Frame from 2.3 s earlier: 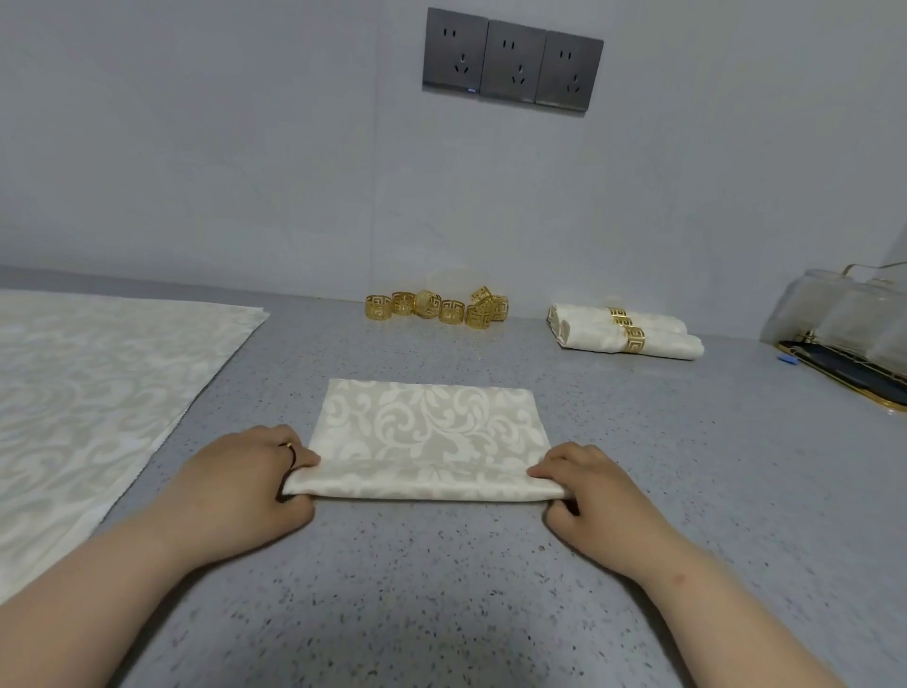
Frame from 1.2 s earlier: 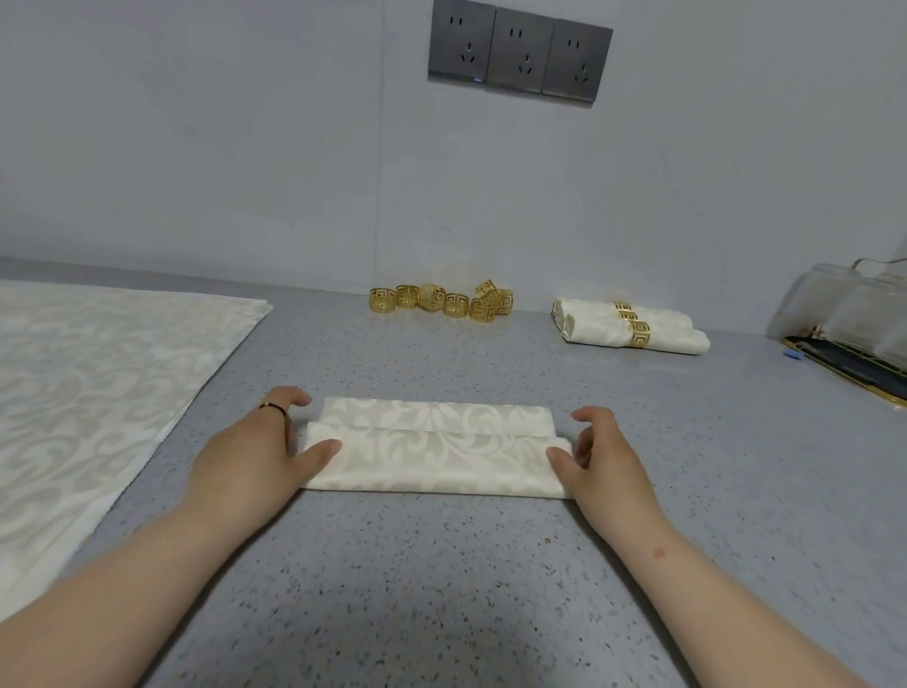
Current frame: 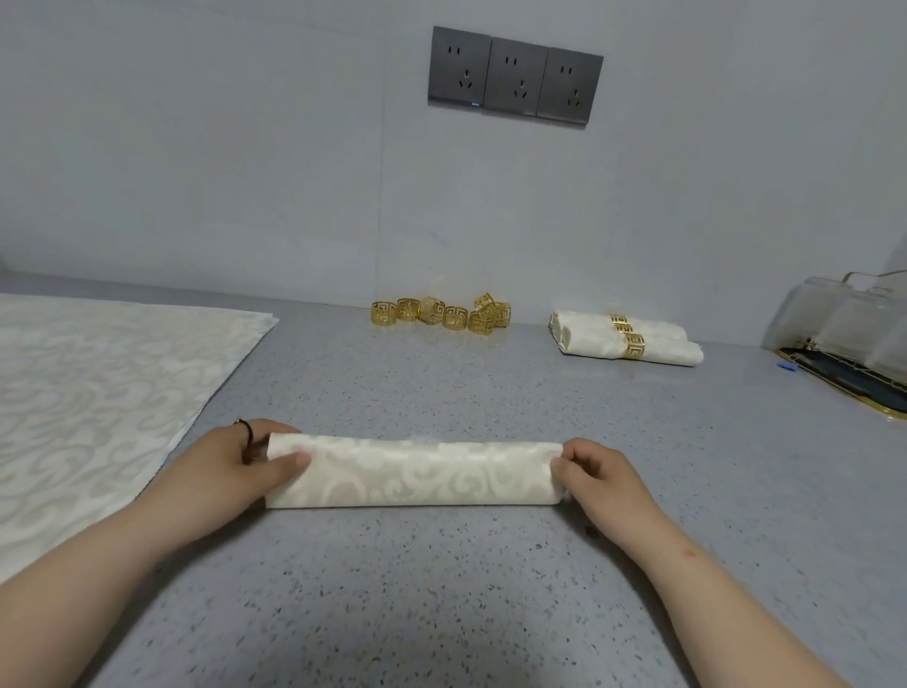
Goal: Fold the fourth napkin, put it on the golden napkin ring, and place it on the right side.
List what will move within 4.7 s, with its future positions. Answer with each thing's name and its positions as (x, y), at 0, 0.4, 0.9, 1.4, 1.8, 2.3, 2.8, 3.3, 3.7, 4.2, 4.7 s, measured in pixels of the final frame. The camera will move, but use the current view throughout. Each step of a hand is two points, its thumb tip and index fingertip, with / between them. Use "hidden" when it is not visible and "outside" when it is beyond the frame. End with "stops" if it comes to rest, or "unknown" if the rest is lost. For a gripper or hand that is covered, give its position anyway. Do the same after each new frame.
cream patterned cloth napkin: (418, 472) (412, 464) (402, 462) (398, 463) (397, 463) (392, 457) (335, 411) (333, 413) (334, 403) (344, 424) (332, 436)
golden napkin ring: (485, 304) (485, 304) (485, 304) (485, 304) (485, 304) (485, 304) (485, 304) (479, 302) (484, 290) (487, 421) (503, 401)
left hand: (306, 448)/(310, 443) (361, 433)/(361, 426) (445, 491)/(461, 434) (440, 486)/(467, 435) (454, 484)/(459, 459) (488, 459)/(489, 415) (411, 387)/(423, 377) (407, 385)/(395, 411) (399, 389)/(397, 401) (417, 392)/(421, 387) (411, 395)/(413, 391)
right hand: (551, 461)/(557, 482) (528, 442)/(534, 458) (505, 461)/(507, 455) (503, 454)/(489, 454) (494, 451)/(473, 434) (500, 439)/(480, 426) (486, 333)/(489, 318) (481, 298)/(482, 298) (485, 293)/(482, 300) (480, 417)/(479, 411) (484, 402)/(496, 358)

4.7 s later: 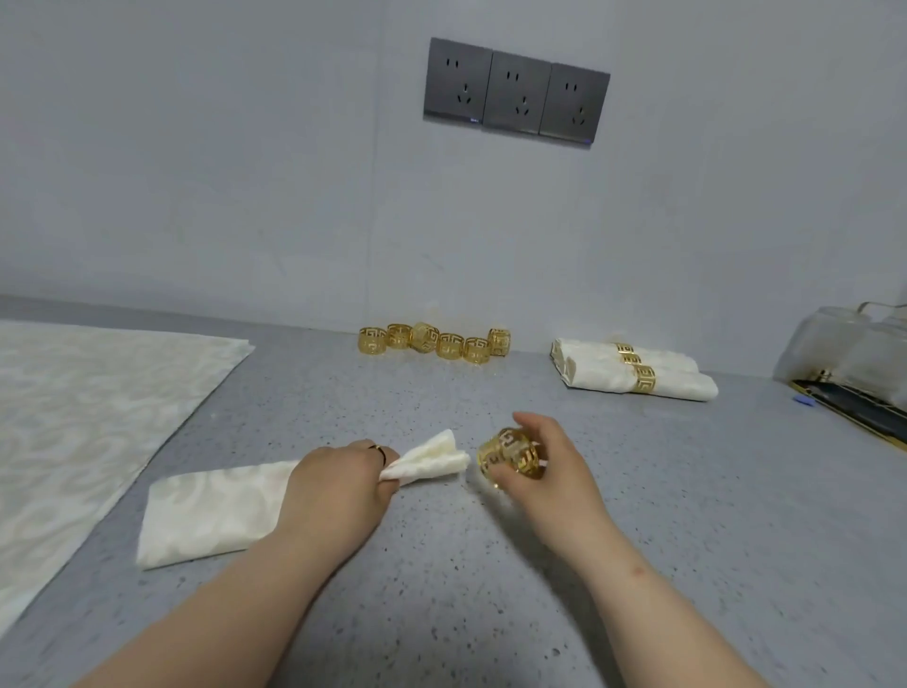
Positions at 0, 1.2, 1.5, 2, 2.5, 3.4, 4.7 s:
cream patterned cloth napkin: (305, 496) (332, 506) (318, 520) (323, 520) (305, 526) (304, 527) (388, 495)
golden napkin ring: (509, 455) (490, 441) (479, 458) (477, 466) (474, 471) (448, 493) (419, 494)
left hand: (401, 445)/(403, 438) (429, 461)/(455, 433) (411, 477)/(457, 474) (430, 477)/(413, 502) (451, 485)/(461, 441) (466, 512)/(457, 433) (428, 500)/(439, 439)
right hand: (486, 457)/(501, 402) (501, 474)/(491, 404) (478, 483)/(481, 419) (475, 501)/(470, 429) (465, 483)/(470, 436) (450, 488)/(450, 443) (524, 441)/(513, 449)

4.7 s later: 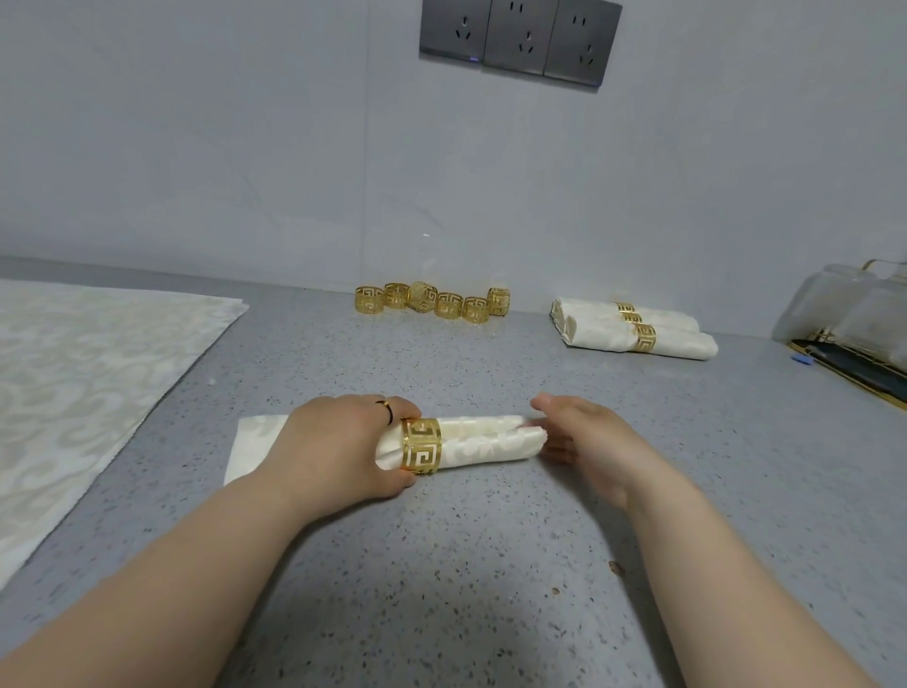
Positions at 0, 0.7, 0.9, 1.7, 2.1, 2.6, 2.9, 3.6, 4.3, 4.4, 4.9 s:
cream patterned cloth napkin: (390, 447) (400, 454) (404, 455) (416, 459) (472, 435) (462, 438) (468, 439) (460, 452) (426, 450) stops
golden napkin ring: (421, 445) (430, 452) (428, 455) (438, 463) (494, 438) (483, 441) (488, 442) (477, 451) (451, 454) (448, 453) (424, 448)
left hand: (429, 452)/(440, 393) (447, 485)/(442, 401) (445, 474)/(449, 415) (423, 495)/(429, 429) (344, 392)/(324, 427) (362, 394)/(336, 423) (365, 383)/(364, 406) (452, 453)/(458, 401) (484, 465)/(480, 388) (481, 466)/(476, 389) (457, 462)/(452, 386)
right hand: (525, 395)/(514, 403) (506, 430)/(496, 405) (515, 424)/(509, 410) (413, 472)/(407, 425) (468, 448)/(464, 400) (460, 449)/(453, 402) (453, 449)/(446, 404) (436, 469)/(433, 402) (471, 458)/(455, 419) (479, 452)/(462, 420) (474, 465)/(463, 396)

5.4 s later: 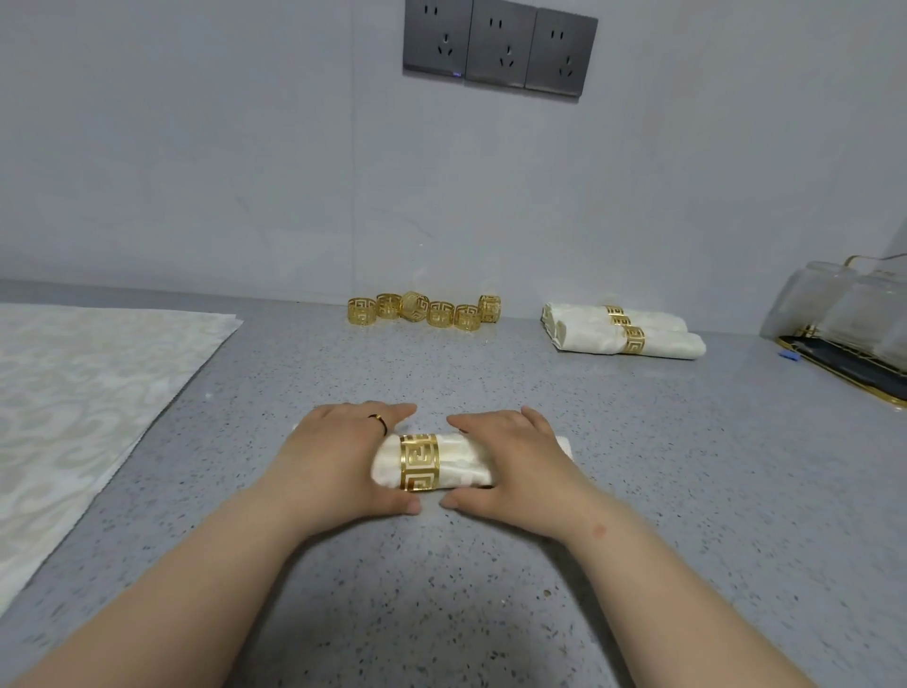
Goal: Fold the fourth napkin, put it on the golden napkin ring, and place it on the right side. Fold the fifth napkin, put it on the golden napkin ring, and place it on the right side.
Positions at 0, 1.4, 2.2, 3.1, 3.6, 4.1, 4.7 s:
cream patterned cloth napkin: (429, 461) (684, 407) (641, 353) (649, 356) stops
golden napkin ring: (418, 462) (672, 405) (635, 348) (643, 354) stops
cream patterned cloth napkin: (65, 404) (65, 404) (65, 404) (65, 404) (65, 404) (65, 404) outside
left hand: (433, 495)/(429, 383) (534, 449)/(516, 409) (533, 444)/(518, 410) (516, 432)/(507, 414) (430, 447)/(434, 451) outside outside
right hand: (434, 488)/(433, 400) (679, 403)/(662, 377) (645, 352)/(635, 339) (540, 414)/(526, 403) (508, 454)/(499, 424) (511, 462)/(506, 440) (515, 465)/(507, 442)

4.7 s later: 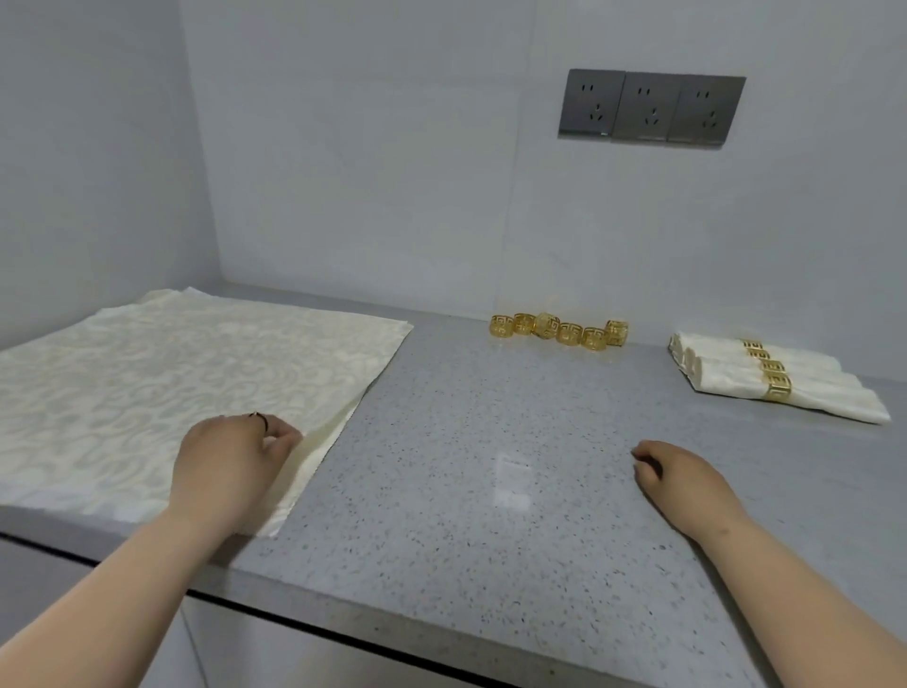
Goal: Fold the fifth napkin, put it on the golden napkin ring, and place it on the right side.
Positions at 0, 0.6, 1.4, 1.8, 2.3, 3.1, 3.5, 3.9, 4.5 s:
cream patterned cloth napkin: (184, 390) (302, 459) (378, 468) (478, 488) (518, 464) (497, 454) (547, 493) (575, 525) (557, 476)
left hand: (289, 423)/(297, 432) (581, 509)/(584, 520) (486, 489)/(470, 448) (463, 487)/(444, 433) (492, 428)/(476, 376) outside/(610, 606) (494, 654)/(464, 625) (372, 517)/(372, 500) (394, 392)/(395, 392)
right hand: (636, 455)/(629, 439) (630, 457)/(617, 423) (593, 494)/(584, 475) (800, 576)/(701, 513) (762, 678)/(679, 562) (773, 607)/(796, 634) outside outside (780, 451)/(795, 471)

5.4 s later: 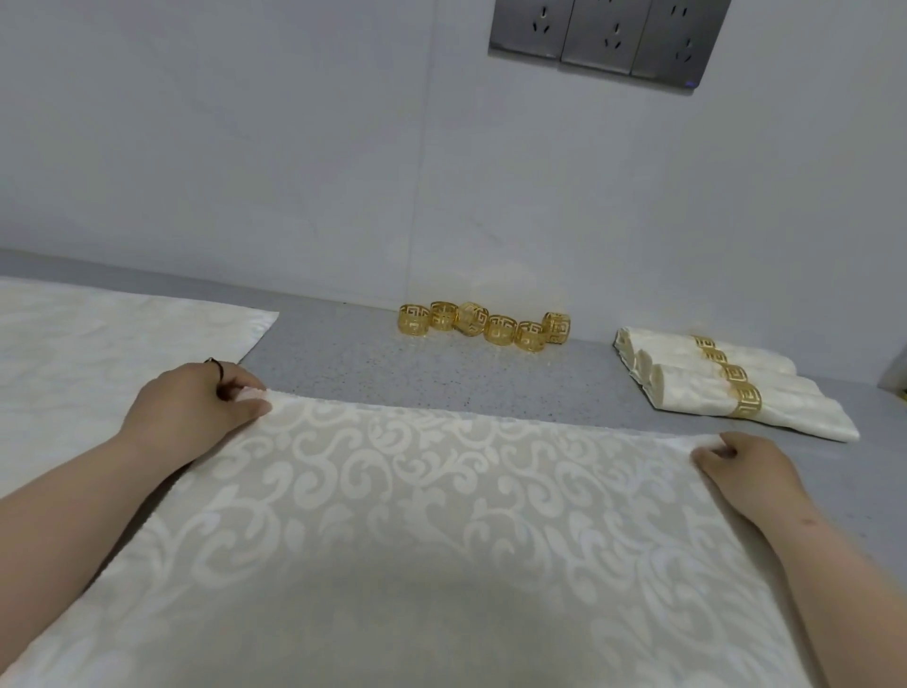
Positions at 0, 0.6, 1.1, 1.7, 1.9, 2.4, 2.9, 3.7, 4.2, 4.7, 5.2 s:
cream patterned cloth napkin: (461, 539) (457, 536) (499, 527) (499, 527) (499, 527) (509, 545) (502, 558) (569, 645) (572, 597) (639, 612) (554, 573)
left hand: (268, 398)/(265, 391) (254, 391)/(250, 372) (341, 426)/(391, 424) outside/(415, 538) (299, 581)/(292, 480) (202, 538)/(129, 496) (149, 582)/(12, 604) (647, 637)/outside outside/(427, 578) (432, 552)/(419, 476) (332, 499)/(362, 457)
right hand: (704, 445)/(707, 465) (701, 437)/(702, 456) (597, 490)/(579, 460) (607, 560)/(606, 499) (652, 558)/(655, 500) (654, 585)/(657, 513) outside/(511, 575) (594, 490)/(526, 552) (669, 502)/(638, 490) (781, 597)/(754, 600) (689, 551)/(677, 566)

